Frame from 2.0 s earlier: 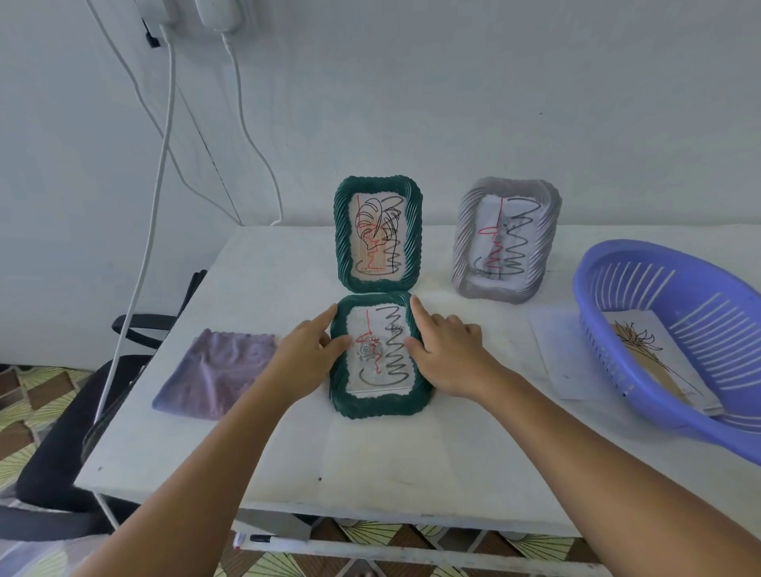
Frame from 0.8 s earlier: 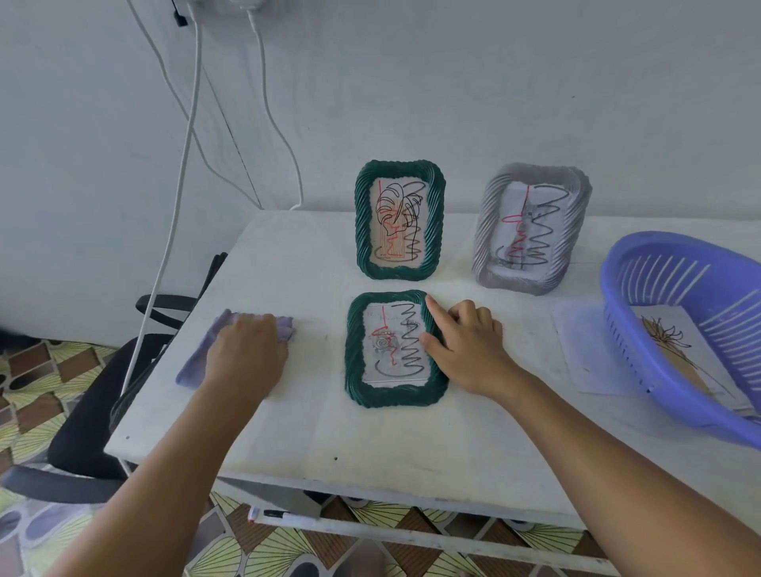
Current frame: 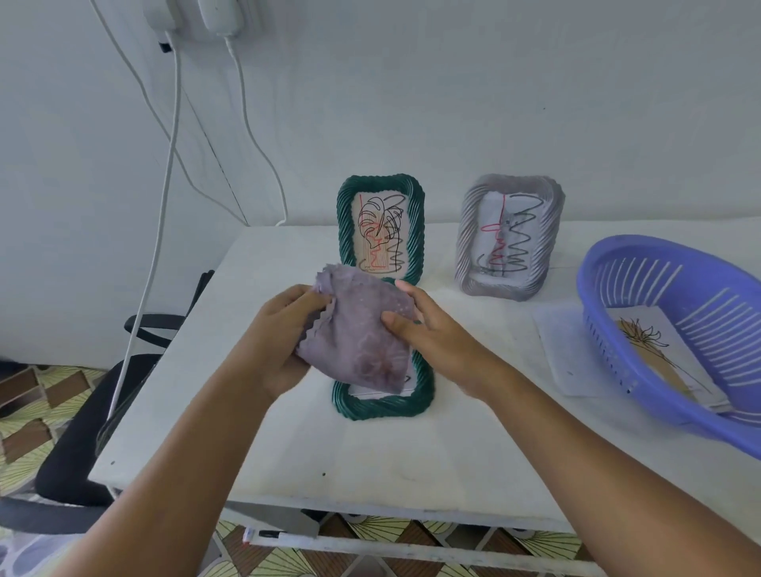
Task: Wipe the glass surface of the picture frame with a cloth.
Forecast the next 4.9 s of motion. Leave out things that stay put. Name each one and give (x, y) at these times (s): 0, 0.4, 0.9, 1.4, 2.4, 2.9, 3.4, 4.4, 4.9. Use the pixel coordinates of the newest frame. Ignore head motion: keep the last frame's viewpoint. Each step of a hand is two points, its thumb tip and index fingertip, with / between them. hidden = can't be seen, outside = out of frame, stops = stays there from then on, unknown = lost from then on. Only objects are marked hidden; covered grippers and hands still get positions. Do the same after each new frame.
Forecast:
purple cloth: (358, 330) (406, 353) (394, 350) (387, 351) (377, 344) (382, 352) (383, 355) (379, 336) (374, 344)
left hand: (331, 300)/(332, 305) (372, 343)/(354, 307) (348, 328)/(337, 296) (350, 366)/(343, 315) (343, 404)/(345, 317) stops
right hand: (383, 312)/(387, 284) (421, 322)/(431, 287) (391, 331)/(385, 303) (376, 349)/(371, 329) (371, 331)/(368, 326) (372, 340)/(369, 337) (375, 343)/(372, 341) (370, 322)/(368, 318) (365, 333)/(362, 331)

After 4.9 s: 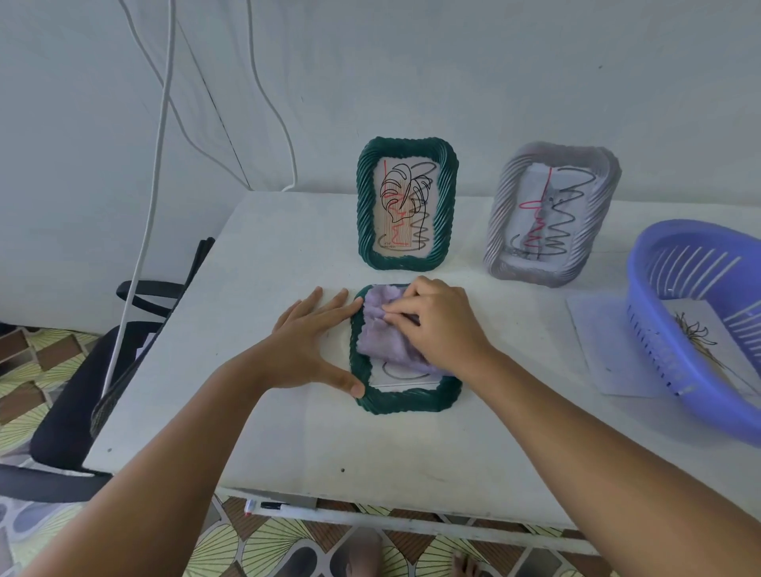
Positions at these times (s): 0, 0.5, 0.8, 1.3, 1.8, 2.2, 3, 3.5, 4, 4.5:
purple cloth: (398, 330) (409, 339) (404, 326) (411, 348) (422, 348) (422, 343) (416, 342) (425, 345) (431, 334) (429, 336)
right hand: (386, 316)/(382, 313) (398, 325)/(391, 320) (389, 310)/(384, 307) (395, 335)/(387, 335) (410, 330)/(404, 329) (414, 319)/(410, 320) (409, 318)/(406, 319) (419, 319)/(415, 318) (424, 309)/(419, 308) (417, 315)/(411, 312)

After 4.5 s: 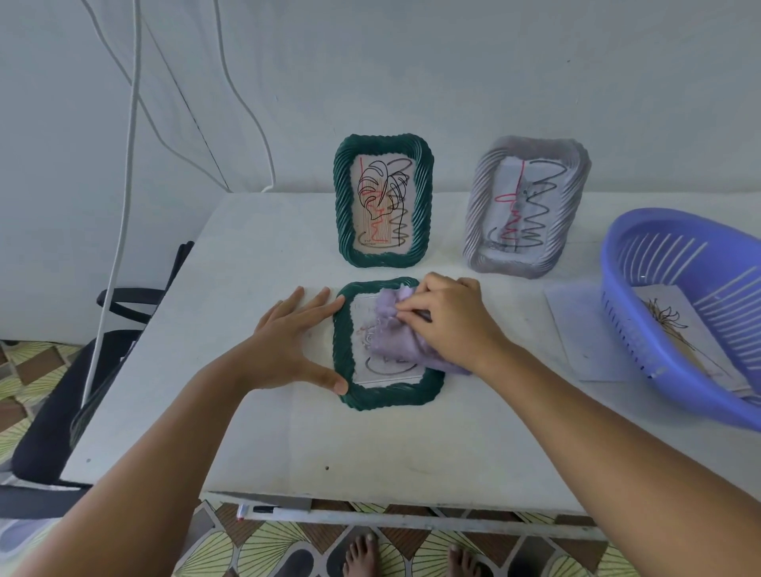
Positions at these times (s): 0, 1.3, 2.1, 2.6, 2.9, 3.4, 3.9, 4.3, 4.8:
purple cloth: (410, 332) (418, 356) (406, 362) (424, 377) (408, 377) (417, 375) (397, 353) (393, 351) (391, 373)
right hand: (397, 312)/(392, 308) (396, 348)/(390, 340) (386, 355)/(381, 348) (406, 373)/(397, 366) (384, 370)/(375, 365) (395, 366)/(386, 361) (377, 339)/(372, 339) (374, 335)/(369, 337) (366, 363)/(359, 361)

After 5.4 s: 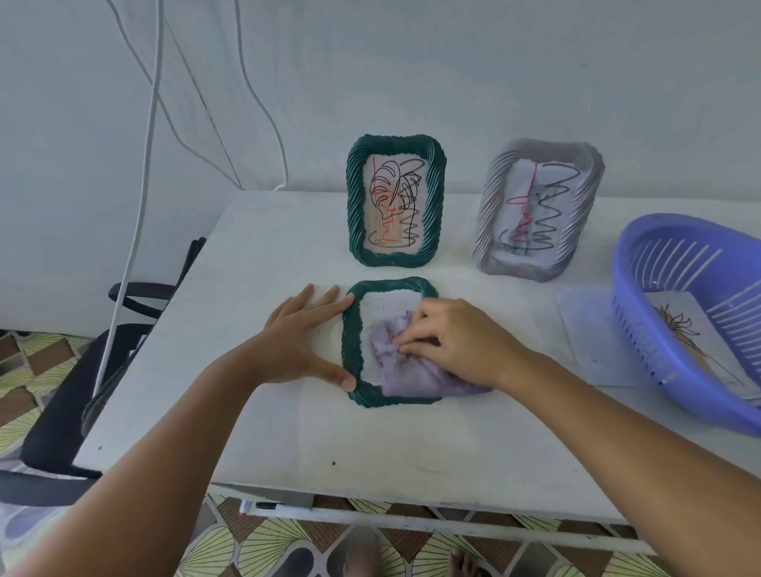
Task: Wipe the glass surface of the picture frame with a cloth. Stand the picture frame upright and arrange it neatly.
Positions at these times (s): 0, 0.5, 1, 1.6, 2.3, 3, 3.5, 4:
green picture frame with gray flower sketch: (395, 343) (394, 342) (396, 343) (395, 342) (395, 337) (319, 282) (262, 233) (249, 206)
purple cloth: (420, 359) (418, 347) (429, 332) (498, 329) (516, 315) stops
left hand: (354, 387)/(354, 293) (355, 386)/(354, 293) (356, 388)/(354, 292) (372, 347)/(357, 287) (362, 315)/(347, 295) (275, 274)/(254, 228) (227, 250)/(192, 182) (223, 222)/(181, 158)
right hand: (400, 348)/(394, 347) (404, 329)/(398, 330) (418, 314)/(414, 303) (491, 313)/(477, 306) (425, 325)/(438, 308) (349, 287)/(363, 214) (292, 251)/(303, 167) (279, 229)/(283, 152)

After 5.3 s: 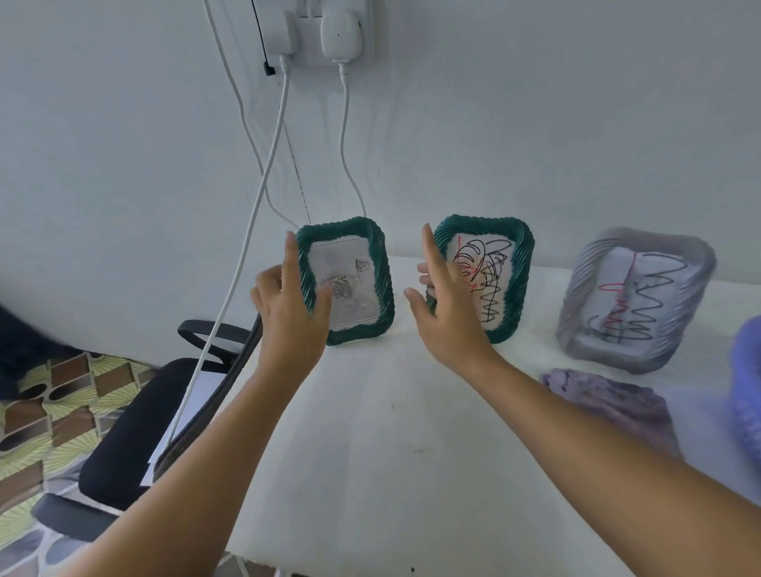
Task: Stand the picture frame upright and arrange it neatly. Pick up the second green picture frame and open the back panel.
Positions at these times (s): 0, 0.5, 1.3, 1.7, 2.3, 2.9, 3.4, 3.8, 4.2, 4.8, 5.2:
green picture frame with leaf drawing: (482, 278) (482, 278) (485, 318) (492, 320) (501, 322) (478, 329) (471, 367) (469, 402) stops
brown cardboard back panel: hidden hidden hidden hidden hidden hidden (476, 370) (470, 404) stops
left hand: (328, 285)/(286, 233) (455, 270)/(431, 218) (448, 309)/(437, 255) (452, 314)/(441, 256) (462, 313)/(444, 265) (479, 280)/(451, 261) (431, 320)/(452, 311) (423, 356)/(432, 357) (430, 346)/(427, 349) (416, 346)/(422, 347) (415, 347)/(420, 348)
right hand: (409, 287)/(432, 226) (504, 294)/(556, 237) (531, 331)/(550, 266) (538, 334)/(557, 271) (544, 330)/(566, 271) (485, 343)/(489, 285) (495, 336)/(516, 289) (489, 375)/(503, 336) (496, 351)/(494, 349) (494, 346)/(497, 355) (504, 349)/(496, 353)

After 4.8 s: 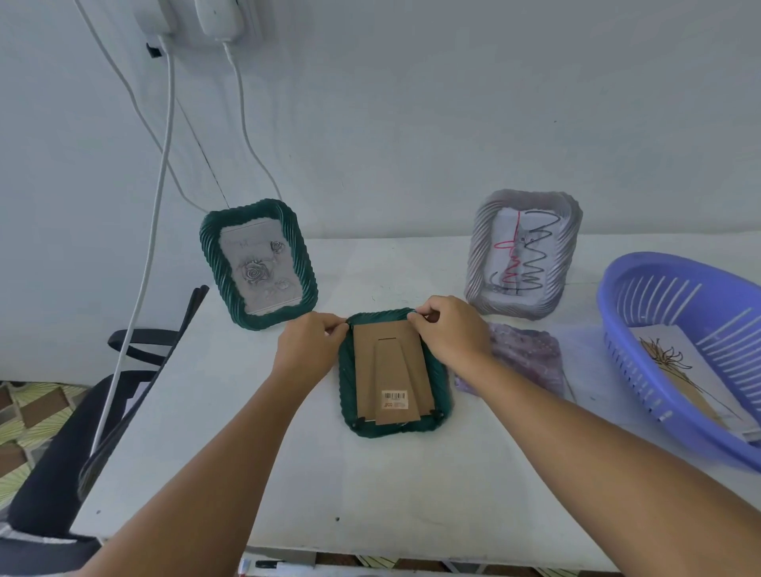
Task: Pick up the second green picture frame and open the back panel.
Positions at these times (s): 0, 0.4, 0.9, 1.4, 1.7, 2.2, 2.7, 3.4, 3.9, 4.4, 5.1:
green picture frame with leaf drawing: (394, 372) (394, 372) (391, 371) (391, 364) (392, 364) (391, 364) (391, 364) (381, 361) (379, 366) stops
brown cardboard back panel: (392, 371) (393, 371) (390, 371) (389, 363) (391, 364) (390, 363) (391, 362) (380, 360) (376, 365) (374, 363) (373, 350)
left hand: (339, 320)/(347, 321) (338, 321)/(346, 322) (343, 388)/(341, 386) (359, 431)/(360, 404) (361, 429)/(363, 404) (360, 427)/(364, 419) (360, 414)/(366, 392) (334, 347)/(340, 338) (330, 349)/(333, 328) (330, 348)/(333, 325) (347, 329)/(343, 300)
right hand: (412, 311)/(417, 319) (422, 313)/(416, 318) (429, 397)/(428, 365) (429, 417)/(426, 390) (430, 416)/(424, 392) (429, 413)/(424, 395) (430, 404)/(425, 388) (418, 339)/(411, 314) (356, 359)/(381, 336) (358, 353)/(382, 337) (357, 336)/(384, 306)

